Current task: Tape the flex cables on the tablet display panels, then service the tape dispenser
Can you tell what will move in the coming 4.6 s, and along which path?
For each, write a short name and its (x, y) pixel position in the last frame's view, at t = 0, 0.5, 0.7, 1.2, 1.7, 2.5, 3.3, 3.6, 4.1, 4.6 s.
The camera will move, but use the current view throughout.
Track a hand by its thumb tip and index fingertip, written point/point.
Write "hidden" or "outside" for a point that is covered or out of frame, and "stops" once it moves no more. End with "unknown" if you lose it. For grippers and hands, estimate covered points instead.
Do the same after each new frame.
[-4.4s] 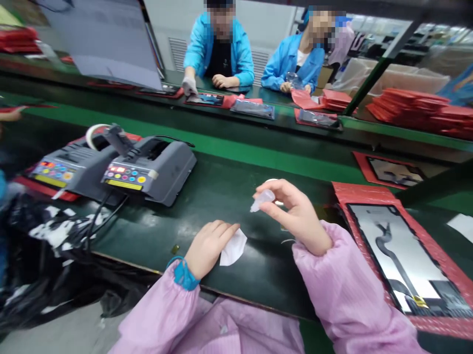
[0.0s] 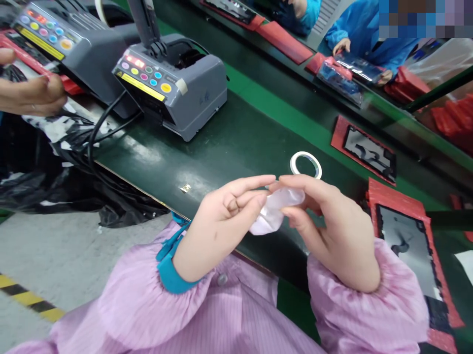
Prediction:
white wiping cloth: (265, 219) (270, 210) (270, 205) (238, 211) (240, 206) (235, 197) (296, 190) (278, 202) (260, 204) (251, 201)
small clear dropper bottle: (285, 199) (314, 184) (327, 177) (361, 160) (326, 163) (292, 166) (337, 161) (318, 169) (346, 167) (295, 182)
left hand: (272, 199)/(276, 178) (272, 197)/(271, 178) (269, 194)/(272, 179) (246, 182)/(241, 157) (259, 199)/(245, 161) (248, 174)/(241, 154) (237, 180)/(228, 169) (281, 224)/(276, 190) (265, 194)/(268, 195) (263, 198)/(253, 201)

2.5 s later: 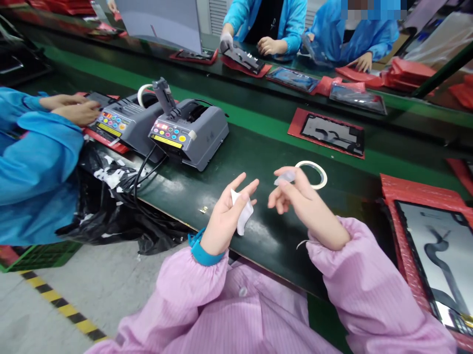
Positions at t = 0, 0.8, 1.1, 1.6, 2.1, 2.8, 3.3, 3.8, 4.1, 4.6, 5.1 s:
white wiping cloth: (243, 210) (291, 198) (276, 210) (264, 214) (254, 212) (268, 146) (257, 147) (261, 150) (259, 149) (258, 151) (190, 185)
small clear dropper bottle: (285, 178) (319, 169) (303, 179) (319, 175) (287, 192) (291, 148) (293, 121) (286, 121) (280, 128) (280, 128) (262, 155)
left hand: (249, 191)/(244, 174) (243, 197)/(236, 188) (282, 229)/(275, 201) (264, 205)/(271, 206) (264, 208)/(258, 212) (271, 138)/(276, 148) (258, 138)/(265, 142) (264, 142)/(269, 149) (262, 142)/(271, 146) (266, 146)/(262, 150) (188, 174)/(193, 181)
right hand: (279, 177)/(275, 175) (294, 187)/(312, 166) (280, 197)/(295, 176) (309, 179)/(297, 174) (259, 202)/(272, 190) (266, 158)/(265, 159) (277, 120)/(277, 122) (278, 125)/(278, 122) (266, 142)/(273, 130) (262, 144)/(274, 132) (267, 137)/(258, 157)

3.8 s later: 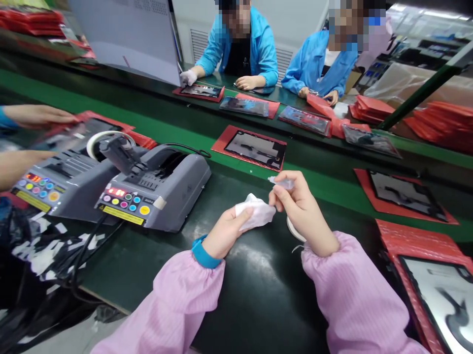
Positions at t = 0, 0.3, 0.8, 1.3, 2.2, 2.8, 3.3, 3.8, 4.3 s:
white wiping cloth: (256, 212) (253, 212) (252, 217) (160, 278) (125, 240) (137, 236) (147, 237) (143, 246) (162, 241)
small clear dropper bottle: (283, 183) (276, 187) (277, 190) (258, 227) (242, 242) (242, 243) (242, 246) stops
left hand: (259, 208)/(264, 206) (257, 207)/(266, 204) (262, 214)/(257, 211) (157, 271)/(167, 262) (122, 228)/(122, 227) (137, 233)/(146, 230) (141, 234)/(148, 229) (132, 235)/(136, 222) (160, 237)/(168, 227)
right hand: (274, 188)/(274, 182) (261, 204)/(268, 188) (258, 211)/(270, 191) (264, 209)/(252, 225) (232, 247)/(233, 244) stops

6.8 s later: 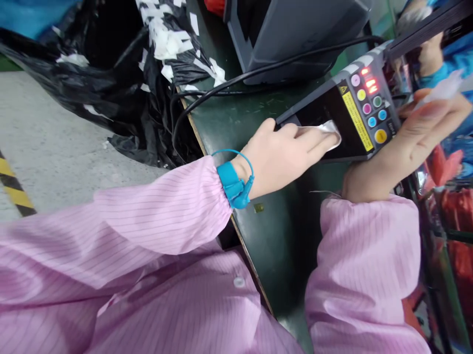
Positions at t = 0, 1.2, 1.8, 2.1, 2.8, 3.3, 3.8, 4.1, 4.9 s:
white wiping cloth: (325, 134) (317, 114) (339, 191) (294, 240) (301, 250) (285, 236) (283, 233) (286, 231) outside
small clear dropper bottle: (438, 96) (422, 92) outside (459, 276) (428, 294) (343, 234) (392, 251) (350, 246) outside
grey tape dispenser with raised arm: (370, 103) (352, 105) (358, 111) stops
left hand: (306, 148)/(330, 141) (299, 115)/(317, 119) (357, 171)/(340, 173) (326, 222)/(305, 216) (325, 245)/(304, 231) (293, 225)/(295, 221) (285, 220)/(295, 218) (288, 219)/(299, 217) outside
right hand: (445, 110)/(410, 101) (429, 86)/(399, 92) outside (463, 281)/(417, 255) (419, 297)/(400, 274) (351, 237)/(335, 231) (391, 255)/(369, 240) (370, 246)/(344, 235) outside

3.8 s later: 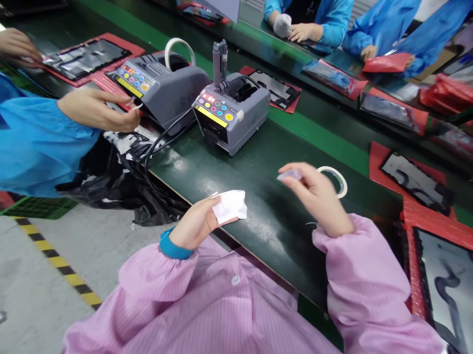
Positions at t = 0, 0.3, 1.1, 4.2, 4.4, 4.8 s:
white wiping cloth: (230, 206) (231, 204) (281, 232) (297, 226) stops
small clear dropper bottle: (290, 175) (273, 188) (322, 212) hidden hidden hidden
left hand: (224, 197)/(236, 193) (225, 196)/(237, 191) (279, 220)/(297, 219) (287, 212)/(322, 214) (287, 211)/(320, 212) (286, 210)/(316, 209)
right hand: (283, 178)/(280, 177) (275, 180)/(273, 185) (313, 226)/(308, 206) unknown

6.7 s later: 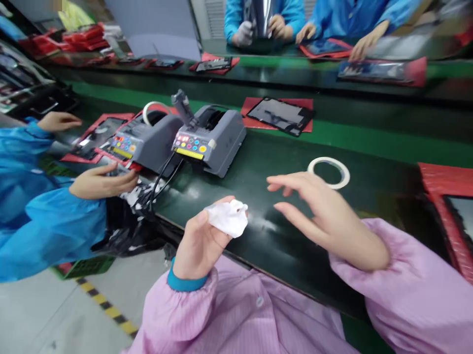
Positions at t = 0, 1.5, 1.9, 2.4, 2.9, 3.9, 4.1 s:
white wiping cloth: (228, 218) (251, 178) (258, 179) (257, 179) (260, 179) stops
small clear dropper bottle: (238, 207) hidden (265, 165) (263, 163) (262, 162) (275, 142) (279, 140)
left hand: (214, 206)/(233, 200) (252, 163)/(257, 162) (258, 166)/(264, 166) (255, 169)/(263, 168) (254, 168)/(264, 165) (255, 169)/(269, 166) (256, 169)/(269, 166)
right hand: (276, 205)/(265, 182) (253, 177)/(245, 162) (260, 168)/(252, 163) (261, 167)/(256, 165) (259, 164)/(255, 159) (270, 141)/(271, 139) (273, 138)/(277, 135)

